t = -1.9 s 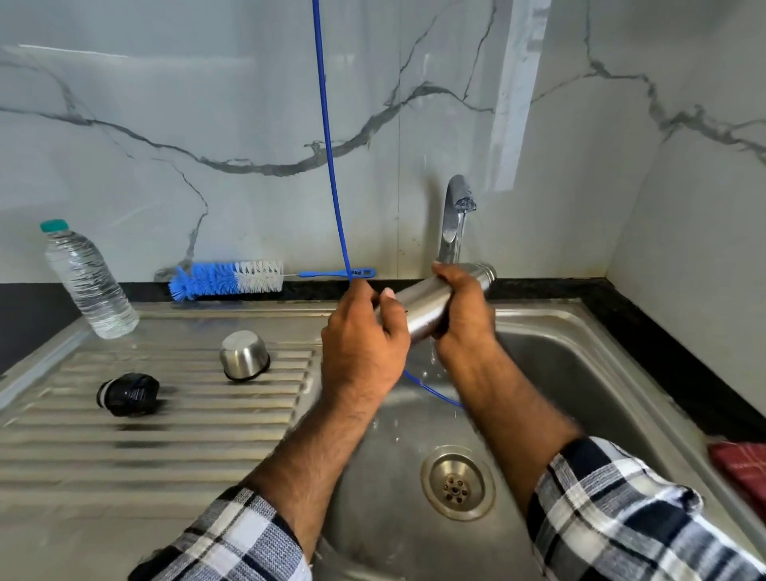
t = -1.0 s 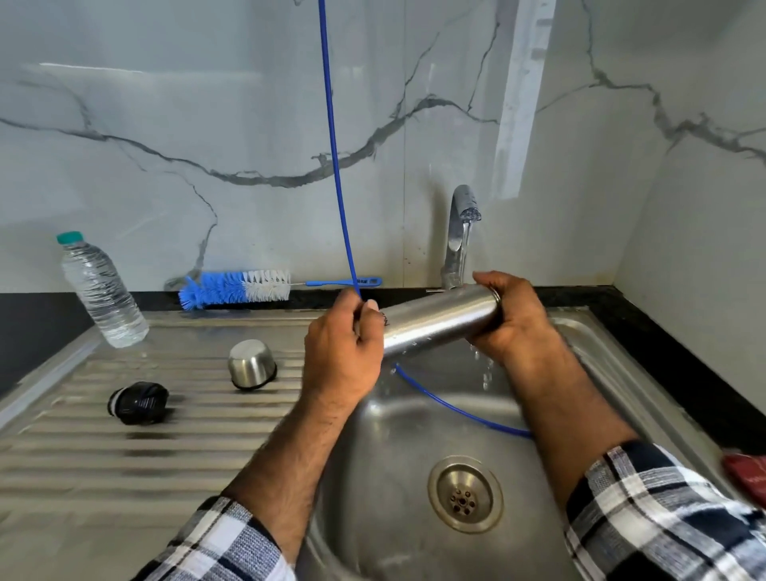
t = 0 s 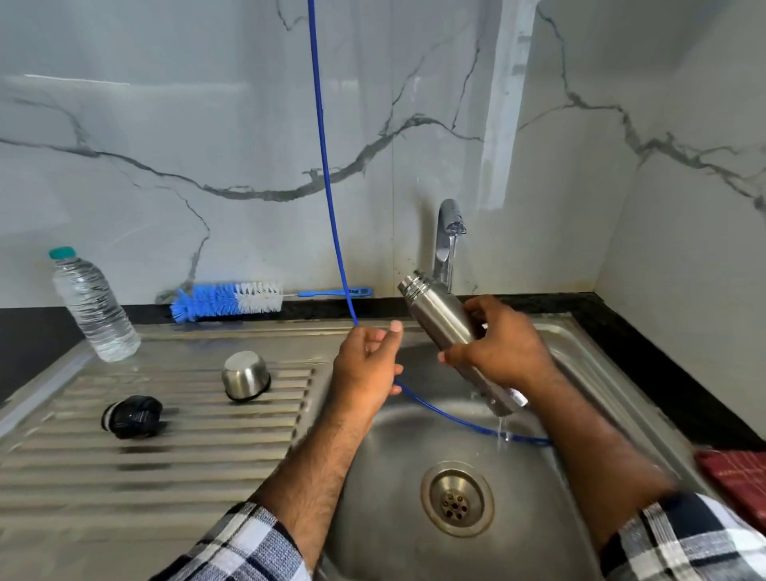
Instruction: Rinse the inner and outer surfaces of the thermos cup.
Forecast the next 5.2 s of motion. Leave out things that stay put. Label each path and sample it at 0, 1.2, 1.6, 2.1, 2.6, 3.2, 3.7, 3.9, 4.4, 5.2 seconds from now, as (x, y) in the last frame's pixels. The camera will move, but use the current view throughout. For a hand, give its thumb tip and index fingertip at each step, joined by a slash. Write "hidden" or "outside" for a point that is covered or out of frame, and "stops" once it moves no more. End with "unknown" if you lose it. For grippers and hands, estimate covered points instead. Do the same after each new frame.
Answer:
stainless steel thermos body: (462, 341) (489, 353) (442, 347) (441, 344) (435, 343) (439, 331) (456, 371) (438, 343) (444, 340) (456, 354)
left hand: (395, 322)/(389, 341) (427, 291)/(421, 323) (392, 311)/(389, 335) (381, 314)/(390, 335) (370, 312)/(376, 340) (349, 314)/(371, 338) (412, 316)/(401, 344) (374, 296)/(377, 323) (385, 291)/(385, 319) (392, 291)/(389, 322)
right hand: (439, 359)/(463, 308) (477, 371)/(491, 335) (440, 360)/(451, 322) (473, 299)/(481, 318) (447, 309)/(450, 333) (469, 303)/(462, 310) (434, 322)/(436, 354) (438, 308)/(441, 335) (449, 311)/(460, 333) (437, 311)/(443, 342)

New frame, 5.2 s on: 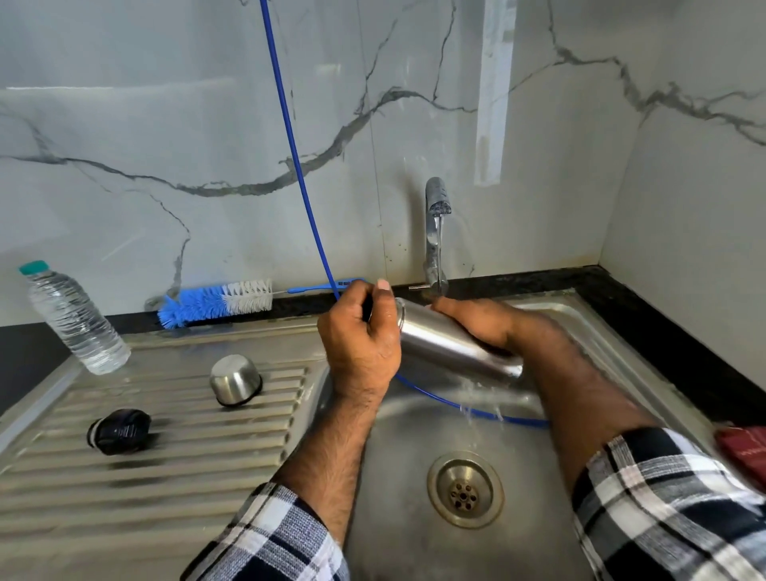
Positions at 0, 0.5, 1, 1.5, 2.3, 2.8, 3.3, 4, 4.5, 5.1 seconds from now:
stainless steel thermos body: (450, 343) (437, 312) (431, 292) (449, 301) (441, 299) (440, 303) (440, 325) (434, 337) stops
left hand: (375, 281)/(375, 315) (358, 305)/(376, 320) (358, 293)/(372, 320) (365, 303)/(382, 325) (367, 325)/(383, 329) (362, 318)/(381, 331) (466, 376)/(424, 353) (468, 368)/(429, 319) (464, 370)/(430, 320) (461, 378)/(430, 321)
right hand: (428, 298)/(437, 330) (449, 282)/(447, 289) (445, 254)/(450, 272) (476, 254)/(470, 263) (458, 251)/(454, 262) (478, 241)/(482, 250) (464, 261)/(458, 253) (444, 261)/(430, 265) (436, 257)/(429, 262) (429, 262)/(434, 270)

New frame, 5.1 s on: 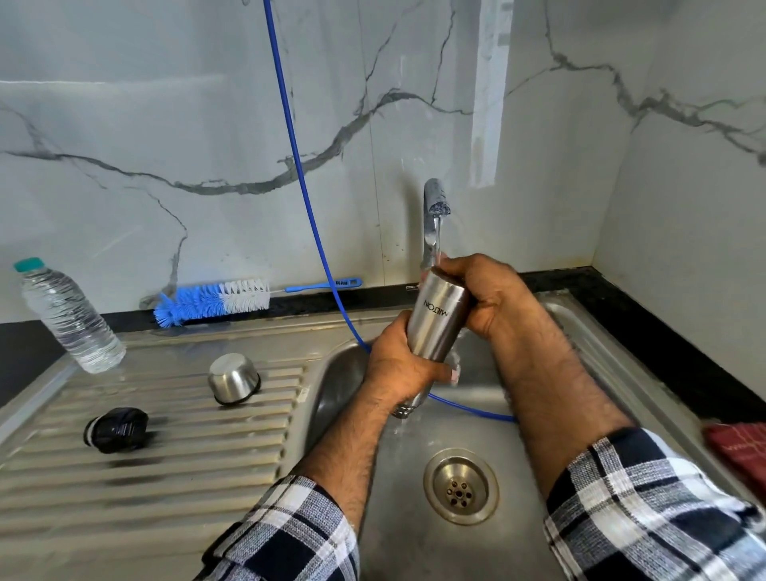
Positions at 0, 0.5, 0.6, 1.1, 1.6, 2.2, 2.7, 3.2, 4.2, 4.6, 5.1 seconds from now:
stainless steel thermos body: (429, 337) (424, 337) (420, 338) (424, 340) (447, 291) (452, 299) (437, 338) (453, 324) (394, 324) (384, 317) (354, 314)
left hand: (458, 376)/(427, 320) (455, 371)/(419, 319) (452, 370)/(419, 323) (463, 356)/(426, 319) (420, 344)/(401, 326) (426, 356)/(413, 332) (454, 407)/(437, 366) (455, 394)/(431, 351) (343, 341)/(329, 327) (342, 334)/(330, 325) (293, 341)/(279, 342)
right hand: (427, 262)/(431, 270) (422, 265)/(422, 270) (435, 269)/(424, 268) (420, 243)/(421, 265) (489, 249)/(498, 244) (495, 254)/(509, 258) (434, 274)/(453, 257) (450, 280)/(484, 253) (378, 285)/(433, 231) (358, 282)/(410, 219) (310, 288)/(363, 214)

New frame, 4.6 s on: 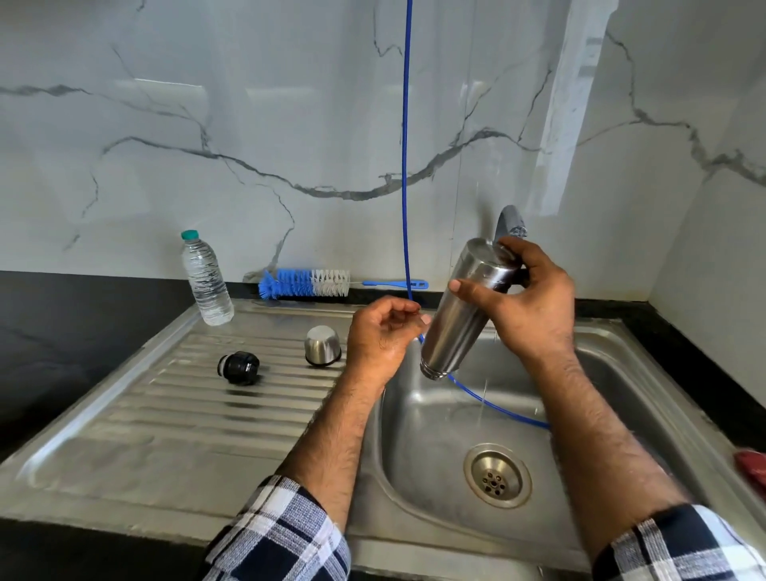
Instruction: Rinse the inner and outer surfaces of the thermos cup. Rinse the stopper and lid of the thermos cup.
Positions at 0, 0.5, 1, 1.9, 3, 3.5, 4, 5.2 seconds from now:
stainless steel thermos body: (464, 311) (438, 306) (338, 275) (144, 337) (134, 337) (156, 355) stops
black thermos stopper: (239, 368) (239, 368) (239, 368) (239, 368) (239, 368) (238, 368) (256, 336) (488, 324)
left hand: (426, 321)/(419, 312) (390, 319)/(381, 318) (295, 299)/(286, 298) (146, 366)/(121, 339) (133, 370)/(94, 364) (226, 398)/(203, 398) (249, 388)/(226, 385) (490, 337)/(487, 314)
right hand: (455, 279)/(499, 237) (421, 278)/(464, 229) (305, 238)/(360, 179) (71, 318)/(122, 255) (116, 274)/(162, 246) (234, 362)/(250, 341) (237, 347)/(254, 318) (505, 313)/(500, 315)

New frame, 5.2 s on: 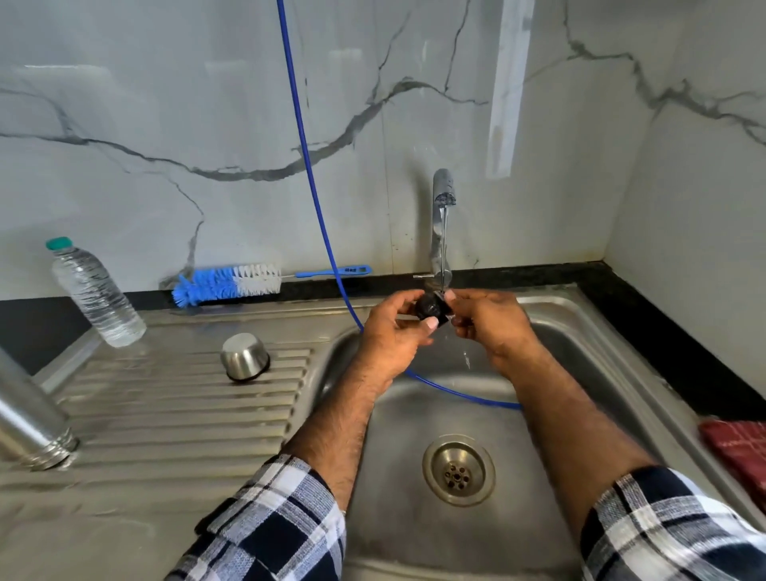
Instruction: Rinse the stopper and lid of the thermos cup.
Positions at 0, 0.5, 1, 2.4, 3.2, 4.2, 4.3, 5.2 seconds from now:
black thermos stopper: (432, 308) (432, 311) (441, 319) (442, 327) (433, 321) (434, 316) stops
left hand: (433, 323)/(428, 298) (424, 319)/(426, 304) (430, 319)/(431, 312) (453, 348)/(432, 318) (435, 339)/(430, 314) (434, 328)/(426, 303) (439, 325)/(425, 295) (443, 331)/(420, 305)
right hand: (448, 294)/(443, 297) (448, 289)/(443, 296) (451, 292)/(453, 300) (448, 306)/(450, 302) (444, 295)/(445, 314) (446, 291)/(442, 308) (442, 286)/(443, 312) (442, 285)/(439, 306)

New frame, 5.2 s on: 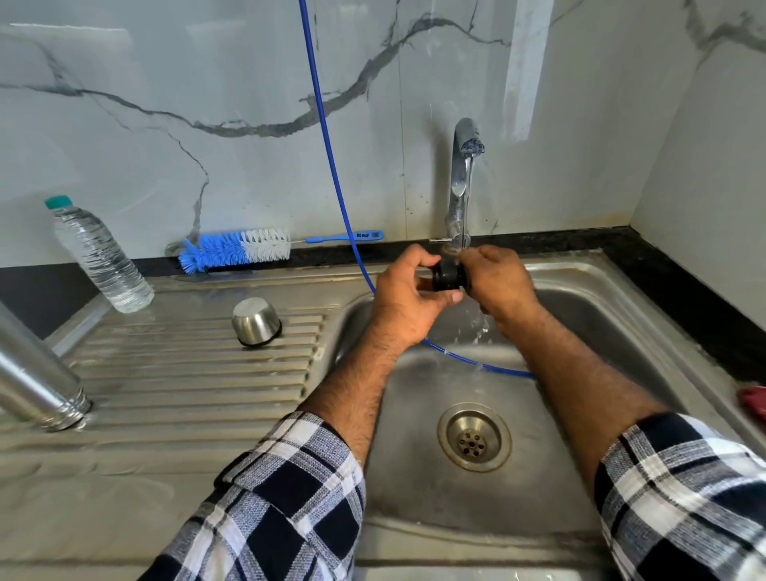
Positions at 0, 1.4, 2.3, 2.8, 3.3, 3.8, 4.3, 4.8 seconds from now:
black thermos stopper: (449, 276) (449, 279) (453, 276) (449, 274) (446, 277) (444, 278) (446, 276) (443, 255)
left hand: (463, 294)/(440, 266) (451, 292)/(445, 273) (453, 283)/(450, 262) (452, 280)/(449, 264) (447, 279)/(441, 266) (445, 281)/(443, 267) (456, 287)/(437, 273) (440, 279)/(435, 256)
right hand: (462, 247)/(458, 269) (460, 265)/(465, 277) (459, 251)/(465, 271) (465, 255)/(467, 270) (466, 265)/(462, 272) (466, 270)/(458, 276) (455, 252)/(454, 270) (458, 242)/(455, 256)

